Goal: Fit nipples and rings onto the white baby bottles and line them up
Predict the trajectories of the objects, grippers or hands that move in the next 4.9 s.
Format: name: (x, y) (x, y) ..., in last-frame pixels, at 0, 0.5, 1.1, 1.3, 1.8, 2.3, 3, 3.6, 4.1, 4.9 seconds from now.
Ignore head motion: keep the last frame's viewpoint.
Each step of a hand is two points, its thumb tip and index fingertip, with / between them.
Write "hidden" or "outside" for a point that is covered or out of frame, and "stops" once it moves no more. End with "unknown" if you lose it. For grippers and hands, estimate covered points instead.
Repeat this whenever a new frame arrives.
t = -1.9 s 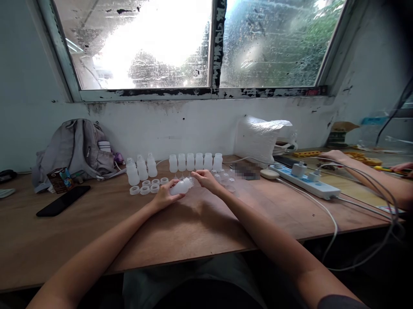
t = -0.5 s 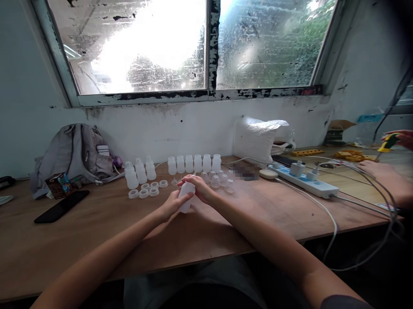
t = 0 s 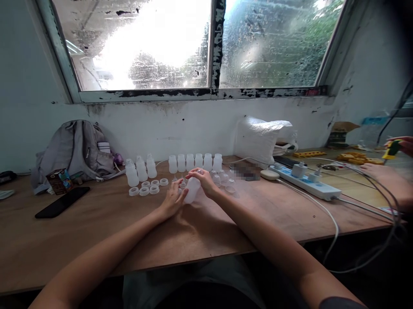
white baby bottle with ring and nipple: (192, 190) (199, 188) (198, 189) (198, 191) (196, 190) (194, 188) (185, 190) (175, 189) (181, 194) (183, 194)
clear dome bottle cap: hidden hidden hidden hidden hidden hidden (215, 182) (191, 176) (191, 181) (195, 179)
left hand: (186, 189)/(184, 178) (178, 192)/(178, 188) (177, 184)/(175, 182) (178, 186)/(176, 184) (180, 184)/(178, 176) (203, 192)/(198, 188) (188, 195)/(184, 187) (177, 189)/(176, 179) (180, 190)/(179, 183) (184, 191)/(184, 182)
right hand: (191, 173)/(190, 173) (195, 174)/(195, 172) (193, 174)/(194, 174) (189, 176)/(191, 175) (188, 177)/(190, 177) (191, 171)/(192, 173) (218, 176)/(217, 177) (192, 169)/(192, 174) (193, 170)/(195, 179) (193, 172)/(198, 179)

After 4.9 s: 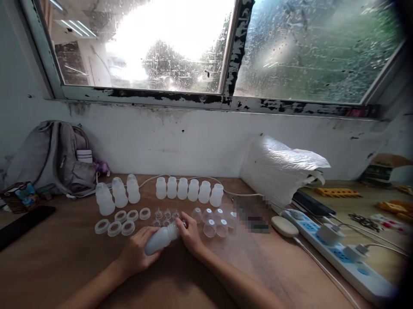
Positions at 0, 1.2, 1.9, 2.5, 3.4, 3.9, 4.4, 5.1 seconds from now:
white baby bottle with ring and nipple: (161, 239) (162, 216) (146, 191) stops
clear dome bottle cap: (177, 228) (170, 198) (144, 178) stops
white screw ring: (128, 227) (128, 227) hidden hidden hidden hidden (148, 244) (162, 243)
clear silicone nipple: hidden hidden (169, 226) (169, 226) (174, 223) (169, 232) (164, 242) (166, 235)
left hand: (158, 249)/(162, 232) (150, 243)/(152, 218) (137, 238)/(143, 227) (137, 239)/(142, 231) (138, 245)/(145, 247) unknown
right hand: (177, 219)/(182, 229) (162, 198)/(169, 195) (139, 180)/(143, 174) (140, 179)/(145, 168) (173, 226)/(176, 225) (160, 245)/(167, 244) (165, 250)/(167, 243) (176, 235)/(168, 230)

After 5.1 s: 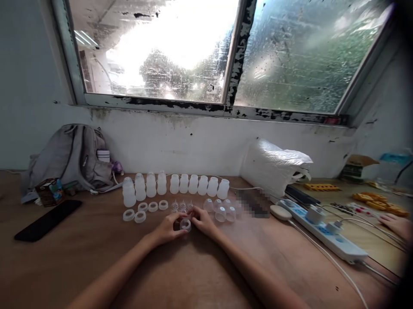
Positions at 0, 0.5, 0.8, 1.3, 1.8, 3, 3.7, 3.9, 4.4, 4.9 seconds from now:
white screw ring: (185, 225) (184, 230) (182, 230) (183, 227) (183, 227) (183, 222) (182, 223) (182, 223) (183, 224) (199, 211)
clear silicone nipple: (188, 219) (185, 227) (184, 227) (184, 226) (183, 226) (183, 221) (182, 222) (183, 221) (184, 222) (201, 212)
left hand: (187, 232)/(189, 217) (187, 237)/(188, 220) (186, 236)/(188, 223) (185, 232)/(187, 220) (184, 231)/(187, 217) (184, 225)/(184, 213) (182, 226)/(184, 216) (183, 227)/(184, 216) (183, 231)/(185, 218) (179, 181)/(176, 172)
right hand: (195, 219)/(188, 215) (189, 226)/(187, 224) (188, 223)/(188, 224) (189, 224)/(187, 225) (189, 225)/(187, 226) (186, 224)/(186, 216) (187, 224)/(184, 220) (188, 224)/(185, 220) (187, 224)/(185, 223) (201, 214)/(201, 209)

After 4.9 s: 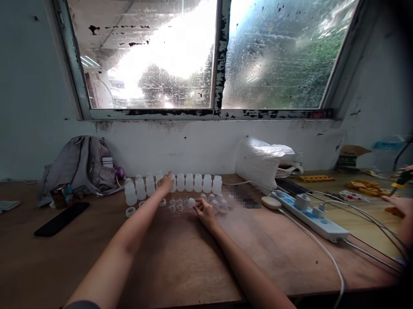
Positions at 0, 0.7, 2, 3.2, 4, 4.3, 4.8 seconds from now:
white screw ring: (192, 203) (194, 197) (190, 200) (186, 213) (188, 216) (190, 218) (186, 214)
clear silicone nipple: (194, 204) (196, 200) (193, 201) (190, 212) (192, 215) hidden hidden
white baby bottle: (172, 183) (177, 201) (178, 212) (175, 216) (178, 219) (180, 219) (178, 217)
left hand: (174, 180)/(171, 172) (174, 189)/(176, 187) (178, 205)/(181, 201) (178, 220)/(180, 209) (181, 223)/(182, 211) (182, 228)/(184, 211) (179, 225)/(180, 209)
right hand: (195, 206)/(194, 202) (197, 198)/(196, 199) (192, 202)/(193, 200) (189, 205)/(193, 215) (189, 205)/(194, 217) (189, 205)/(196, 219) (188, 209)/(192, 214)

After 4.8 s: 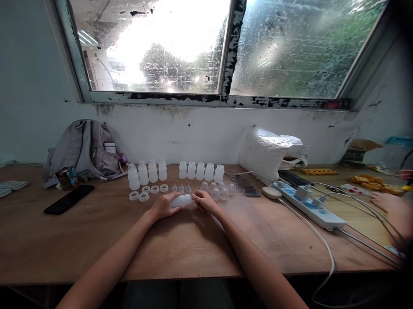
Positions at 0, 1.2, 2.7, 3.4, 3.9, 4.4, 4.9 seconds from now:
clear dome bottle cap: (215, 194) (215, 194) (215, 194) (212, 191) (199, 190) (197, 193) (198, 197)
left hand: (182, 209)/(183, 194) (182, 193)/(191, 200) (191, 204)/(189, 192) (184, 203)/(182, 192) (186, 206)/(184, 192) (186, 208)/(186, 193) (185, 209)/(184, 196)
right hand: (191, 195)/(195, 200) (194, 189)/(187, 190) (192, 189)/(190, 190) (209, 193)/(209, 188) (199, 184)/(199, 188) (195, 188)/(196, 191) (198, 189)/(194, 192)

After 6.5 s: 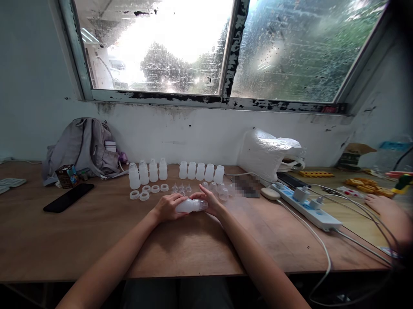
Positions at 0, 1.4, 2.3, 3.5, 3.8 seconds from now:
white screw ring: (195, 205) (195, 204) (185, 186) (172, 164) (172, 164)
clear silicone nipple: (200, 205) (201, 204) (186, 181) hidden hidden
white baby bottle: (186, 206) (187, 204) (185, 197) (172, 171) (173, 171)
clear dome bottle cap: (201, 205) (202, 204) (186, 182) (173, 161) (173, 161)
left hand: (188, 215)/(189, 199) (189, 214)/(190, 197) (187, 197)/(183, 183) (177, 160)/(172, 159) (176, 160)/(172, 157)
right hand: (200, 186)/(192, 198) (198, 186)/(193, 197) (203, 186)/(196, 185) (197, 190)/(195, 189) (196, 190)/(194, 189)

